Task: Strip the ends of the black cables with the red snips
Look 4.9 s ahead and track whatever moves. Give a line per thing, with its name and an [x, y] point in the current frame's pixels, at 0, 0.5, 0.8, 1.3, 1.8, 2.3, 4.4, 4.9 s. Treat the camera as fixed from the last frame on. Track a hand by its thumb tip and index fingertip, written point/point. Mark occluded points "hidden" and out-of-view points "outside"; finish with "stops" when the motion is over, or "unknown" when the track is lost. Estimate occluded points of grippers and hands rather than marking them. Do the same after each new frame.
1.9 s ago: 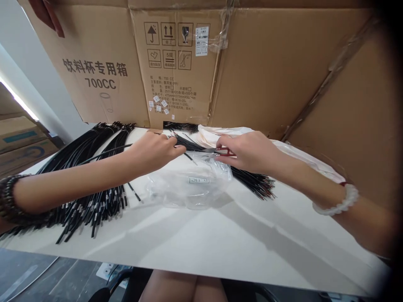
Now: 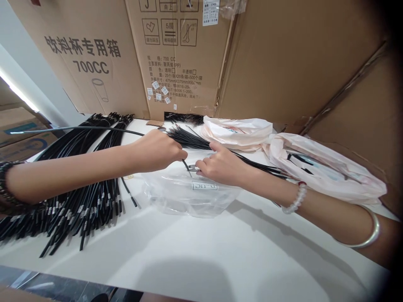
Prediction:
single black cable: [113, 129] [136, 125] [140, 122] [153, 121] [157, 116] [156, 116] hidden hidden

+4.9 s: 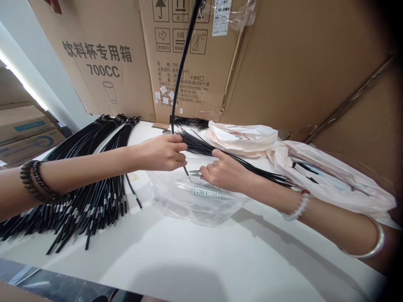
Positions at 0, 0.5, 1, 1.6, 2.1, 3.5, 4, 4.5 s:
single black cable: hidden [175, 90] [173, 89] [170, 88] [170, 88] [166, 91] [151, 102] [134, 104]
right hand: [208, 166]/[213, 174] [207, 169]/[212, 177] [208, 168]/[210, 177] [208, 167]/[211, 176] [210, 169]/[209, 178] stops

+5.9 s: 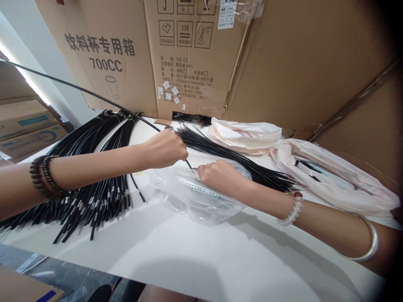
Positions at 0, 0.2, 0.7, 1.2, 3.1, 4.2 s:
single black cable: [110, 102] [110, 102] [104, 109] [103, 110] hidden [93, 118]

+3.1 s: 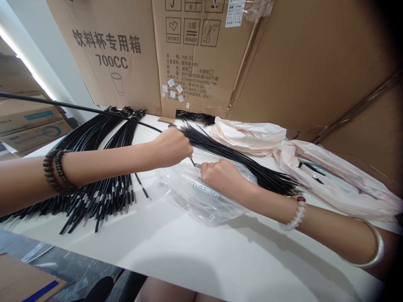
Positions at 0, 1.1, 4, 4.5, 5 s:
single black cable: hidden [100, 113] hidden [107, 99] [106, 96]
right hand: [217, 169]/[212, 176] [218, 172]/[213, 179] [199, 168]/[205, 178] stops

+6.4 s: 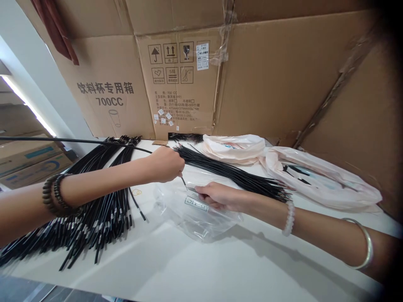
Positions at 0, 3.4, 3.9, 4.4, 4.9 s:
red snips: [199, 192] [193, 185] [196, 188] [197, 191] [195, 192]
single black cable: [101, 142] [93, 139] [106, 136] [118, 133] [127, 133]
right hand: [194, 187]/[203, 198] [208, 190]/[200, 192] [203, 194]/[203, 196] [191, 188]/[203, 196] [187, 189]/[202, 194]

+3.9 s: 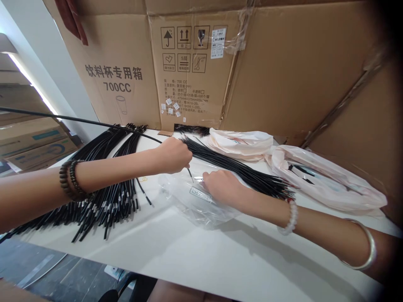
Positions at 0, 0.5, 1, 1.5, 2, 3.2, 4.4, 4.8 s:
red snips: [202, 179] [203, 181] [201, 181] [201, 181] [227, 149] [237, 188] [229, 186] [228, 184]
single black cable: [118, 119] [130, 117] [138, 118] [136, 119] [105, 179] [134, 212] [144, 211] [145, 210]
right hand: [208, 184]/[208, 187] [197, 178]/[210, 186] [194, 178]/[209, 184] [198, 182]/[211, 187] [221, 150]/[224, 163] [201, 192]/[219, 206] [197, 191]/[200, 196] [202, 184]/[201, 192]

